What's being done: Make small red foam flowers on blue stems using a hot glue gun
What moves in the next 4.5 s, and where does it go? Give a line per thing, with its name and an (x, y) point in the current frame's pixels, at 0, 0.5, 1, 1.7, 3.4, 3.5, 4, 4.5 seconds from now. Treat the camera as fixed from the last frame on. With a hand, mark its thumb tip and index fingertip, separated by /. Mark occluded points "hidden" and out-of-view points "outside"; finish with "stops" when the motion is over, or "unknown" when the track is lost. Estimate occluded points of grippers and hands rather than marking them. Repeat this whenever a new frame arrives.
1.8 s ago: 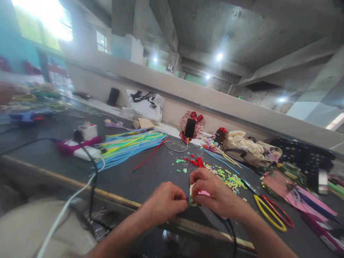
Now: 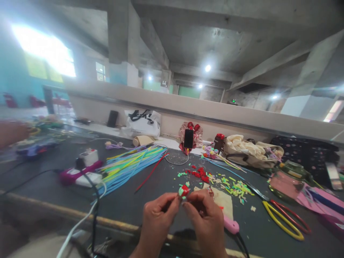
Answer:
red flower with green leaves on a blue stem: (183, 193) (183, 191) (182, 190) (180, 191) (169, 185) (171, 187) (172, 187) (169, 184)
left hand: (181, 198)/(184, 202) (180, 197)/(183, 199) (181, 197)/(184, 200) (180, 192)/(182, 201) (167, 187)/(171, 196) (170, 188)/(171, 198) (172, 190)/(173, 199) (169, 187)/(172, 194)
right hand: (186, 204)/(187, 203) (185, 197)/(184, 204) (185, 195)/(184, 201) (191, 199)/(187, 205) (178, 236)/(182, 247) (187, 219)/(183, 223) (191, 195)/(198, 201) (187, 191)/(183, 198)

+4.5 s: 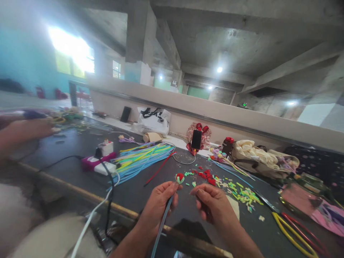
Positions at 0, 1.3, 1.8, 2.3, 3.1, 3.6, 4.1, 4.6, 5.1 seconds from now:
red flower with green leaves on a blue stem: (179, 181) (182, 184) (188, 191) (192, 199) (192, 199) (191, 200) (192, 201) stops
left hand: (179, 183)/(181, 191) (181, 185)/(183, 195) (186, 193)/(187, 205) (191, 199)/(191, 215) (189, 205)/(191, 215) (189, 208)/(192, 216) (191, 208)/(192, 218) (193, 202)/(191, 217) (192, 203)/(190, 216)
right hand: (196, 190)/(192, 196) (197, 209)/(197, 217) (199, 181)/(192, 174) (193, 196)/(181, 185) (194, 196)/(182, 185) (195, 193)/(182, 183) (195, 196)/(182, 187) (192, 197)/(180, 190) (193, 197)/(180, 191)

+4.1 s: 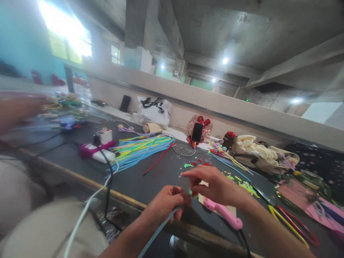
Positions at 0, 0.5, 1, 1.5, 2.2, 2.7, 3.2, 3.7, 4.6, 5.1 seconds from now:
left hand: (190, 199)/(191, 208) (193, 193)/(189, 207) (191, 194)/(189, 206) (194, 192)/(191, 204) (192, 196)/(190, 205) (193, 200)/(193, 210) (195, 198)/(190, 208) (197, 198)/(187, 210) (190, 196)/(194, 206) (192, 196)/(194, 209)
right hand: (194, 187)/(181, 178) (191, 188)/(180, 181) (193, 189)/(180, 181) (205, 174)/(196, 165) (198, 185)/(194, 172) (196, 193)/(188, 183) (195, 193)/(186, 187) (194, 194)/(186, 191) (195, 192)/(188, 186) (196, 192)/(194, 198)

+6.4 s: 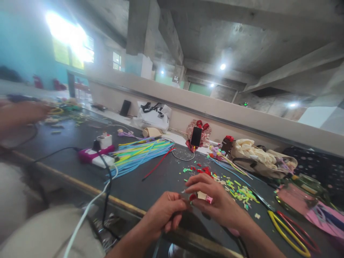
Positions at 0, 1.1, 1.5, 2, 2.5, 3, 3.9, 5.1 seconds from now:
red flower with green leaves on a blue stem: (191, 200) (190, 198) (190, 200) (188, 200) (187, 187) (185, 187) stops
left hand: (189, 205)/(191, 215) (189, 198)/(191, 211) (191, 202)/(190, 213) (193, 201)/(192, 214) (186, 189)/(188, 199) (187, 192)/(186, 200) (191, 195)/(188, 204) (187, 196)/(186, 203)
right hand: (194, 203)/(186, 197) (195, 197)/(194, 198) (194, 200)/(193, 200) (193, 198)/(193, 198) (211, 190)/(205, 189) (192, 202)/(199, 204) (192, 198)/(190, 203) (191, 200)/(187, 202)

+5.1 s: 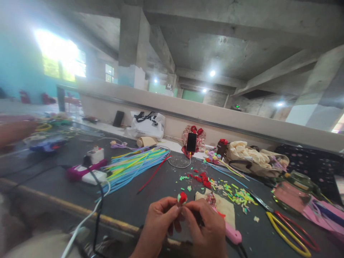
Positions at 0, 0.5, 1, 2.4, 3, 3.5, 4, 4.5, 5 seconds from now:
red flower with green leaves on a blue stem: (182, 200) (181, 198) (179, 195) (194, 196) (183, 200) (172, 197) (177, 201) stops
left hand: (183, 206)/(182, 215) (184, 202)/(183, 212) (180, 200)/(185, 203) (185, 213)/(185, 206) (184, 216)/(186, 221) (179, 205)/(177, 211) (182, 209)/(183, 214) (183, 212)/(182, 218) (184, 211)/(184, 214)
right hand: (186, 210)/(183, 213) (194, 208)/(193, 214) (188, 212)/(188, 219) (189, 217)/(191, 223) (182, 220)/(188, 230) (189, 221)/(194, 221) (197, 213)/(191, 216) (196, 219)/(202, 241) (191, 233)/(196, 223)

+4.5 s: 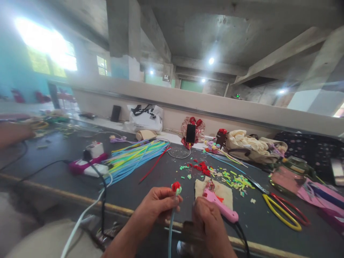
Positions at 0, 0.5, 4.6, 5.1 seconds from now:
right hand: (195, 203)/(201, 221) (190, 215)/(195, 207) (245, 182)/(244, 179) (244, 182)/(243, 180)

